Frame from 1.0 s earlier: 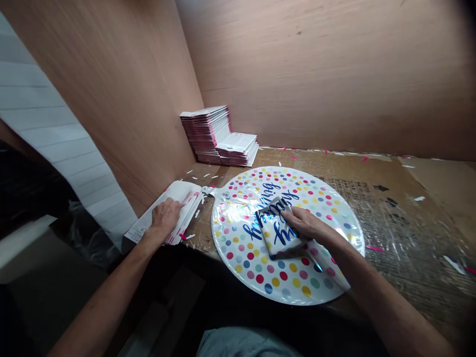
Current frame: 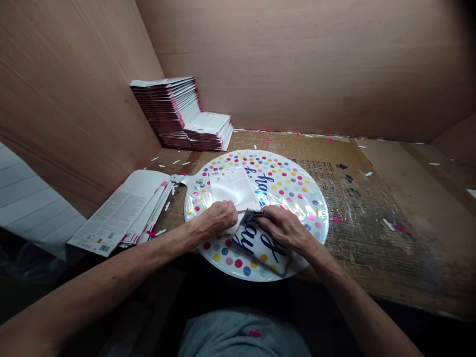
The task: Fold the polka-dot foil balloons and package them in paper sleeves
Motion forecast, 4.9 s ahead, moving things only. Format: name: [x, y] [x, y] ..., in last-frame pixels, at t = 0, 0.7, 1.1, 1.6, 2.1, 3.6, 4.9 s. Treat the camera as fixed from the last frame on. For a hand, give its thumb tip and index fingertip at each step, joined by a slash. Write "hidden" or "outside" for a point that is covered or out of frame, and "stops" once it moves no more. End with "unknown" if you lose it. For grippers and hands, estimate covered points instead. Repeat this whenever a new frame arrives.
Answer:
polka-dot foil balloon: [262, 241] [256, 219] [257, 214] [253, 218] hidden hidden hidden
white paper sleeve: [234, 196] [241, 173] [244, 181] [264, 177] [273, 208] [293, 244] [294, 234]
left hand: [228, 213]/[229, 217] [244, 202]/[243, 198] [249, 200]/[237, 192] [236, 191]/[272, 191] [250, 205]/[247, 218] [288, 246]/[292, 231] [276, 264]/[275, 262]
right hand: [259, 218]/[262, 223] [264, 195]/[265, 203] [259, 232]/[263, 205] [258, 228]/[249, 211] [268, 260]/[257, 242] [291, 266]/[287, 263] [305, 268]/[301, 269]

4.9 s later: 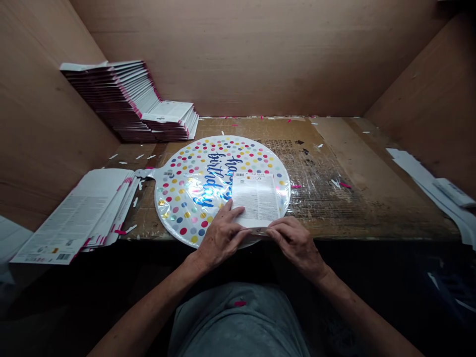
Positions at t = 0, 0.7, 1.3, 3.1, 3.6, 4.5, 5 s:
white paper sleeve: [256, 202] [255, 202] [254, 195] [164, 110] stops
left hand: [247, 234]/[247, 233] [248, 224]/[242, 225] [242, 208]/[238, 206] [165, 204]/[163, 213] [156, 181]/[159, 189] [168, 181]/[166, 185] [209, 156]/[209, 160]
right hand: [270, 230]/[268, 232] [264, 227]/[265, 222] [264, 224]/[255, 216] [136, 192]/[144, 191] [164, 178]/[169, 183] [205, 166]/[206, 170] [218, 151]/[222, 159]

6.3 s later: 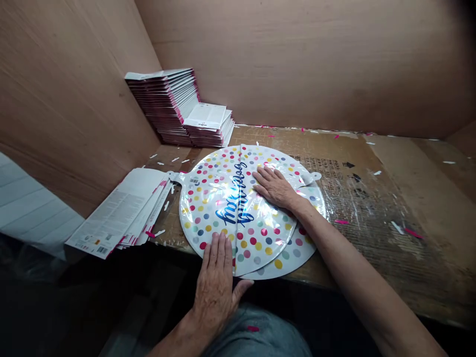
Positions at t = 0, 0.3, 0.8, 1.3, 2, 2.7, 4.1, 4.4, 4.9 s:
polka-dot foil balloon: [266, 213] [272, 209] [301, 217] [265, 212] [271, 169] [265, 175] [262, 228] [256, 229] [256, 227]
left hand: [251, 280]/[233, 241] [245, 251]/[239, 255] [293, 179]/[291, 192] [251, 211]/[244, 190] unknown
right hand: [256, 185]/[253, 173] [261, 182]/[258, 172] [260, 272]/[238, 261] [309, 221]/[299, 203] [290, 176]/[294, 187] [293, 184]/[295, 171] [269, 251]/[262, 218] [285, 247]/[264, 227] [284, 235]/[261, 224]

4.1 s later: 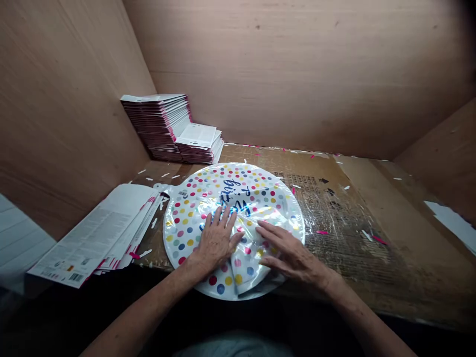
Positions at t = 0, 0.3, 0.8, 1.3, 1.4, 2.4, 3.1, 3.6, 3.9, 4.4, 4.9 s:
polka-dot foil balloon: [253, 243] [247, 244] [247, 242] [245, 234] [243, 222] [240, 226] [244, 207] [243, 227] [245, 236] [244, 253] [257, 247]
white paper sleeve: [91, 235] [91, 235] [91, 235] [91, 235] [91, 235] [91, 235] [91, 235] [91, 235] [91, 235] [91, 235] [100, 231]
left hand: [243, 233]/[240, 215] [235, 231]/[234, 214] [215, 260]/[239, 241] [221, 241]/[231, 234] [219, 228]/[223, 218] [217, 225]/[237, 224] [228, 205]/[222, 204] [233, 205]/[231, 205] [231, 222]/[226, 218] [242, 217]/[239, 219] [132, 219]/[123, 230]
right hand: [260, 267]/[252, 233] [275, 261]/[255, 242] [273, 249]/[252, 240] [269, 241]/[256, 234] [264, 222]/[259, 224] [255, 244]/[241, 240] [246, 196]/[252, 190] [239, 219]/[242, 213] [239, 227]/[244, 220] [237, 228]/[238, 232] [253, 226]/[264, 236]

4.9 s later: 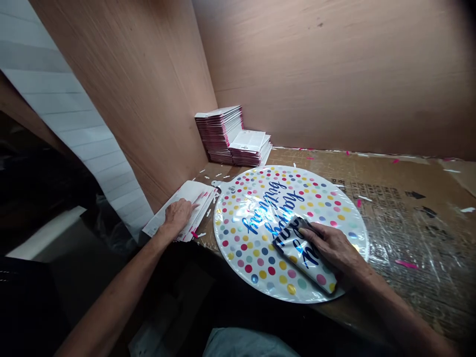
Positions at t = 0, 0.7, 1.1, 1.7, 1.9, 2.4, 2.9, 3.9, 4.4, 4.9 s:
polka-dot foil balloon: [303, 254] [327, 288] [311, 267] [306, 251] [306, 249] [305, 256] hidden hidden hidden hidden
white paper sleeve: [177, 209] [283, 222] [281, 215] [291, 197] [293, 194] [295, 198] [300, 218] [339, 265] [344, 271] [339, 259]
left hand: [196, 205]/[189, 212] [270, 234]/[280, 231] [279, 235]/[278, 240] [287, 227]/[286, 223] [291, 229]/[271, 203] [263, 207]/[296, 209] [280, 214]/[324, 233] [334, 267]/[341, 256] [334, 268]/[343, 257] [327, 309]/[324, 301]
right hand: [300, 230]/[312, 244] [316, 254]/[324, 265] [306, 240]/[311, 246] [313, 222]/[316, 228] [314, 222]/[316, 223] [318, 276]/[308, 252] unknown

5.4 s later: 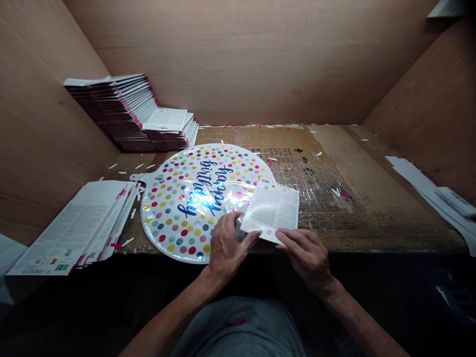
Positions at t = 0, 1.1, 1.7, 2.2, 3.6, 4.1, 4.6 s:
white paper sleeve: [271, 211] [155, 121] [170, 116] [199, 133] [163, 122] stops
left hand: [257, 229]/[244, 215] [146, 127]/[143, 133] [182, 173]/[180, 166] [144, 117]/[140, 103] [66, 76]/[54, 67] unknown
right hand: [278, 245]/[271, 234] [259, 193]/[260, 194] [266, 170]/[277, 176] [200, 152]/[205, 142] unknown

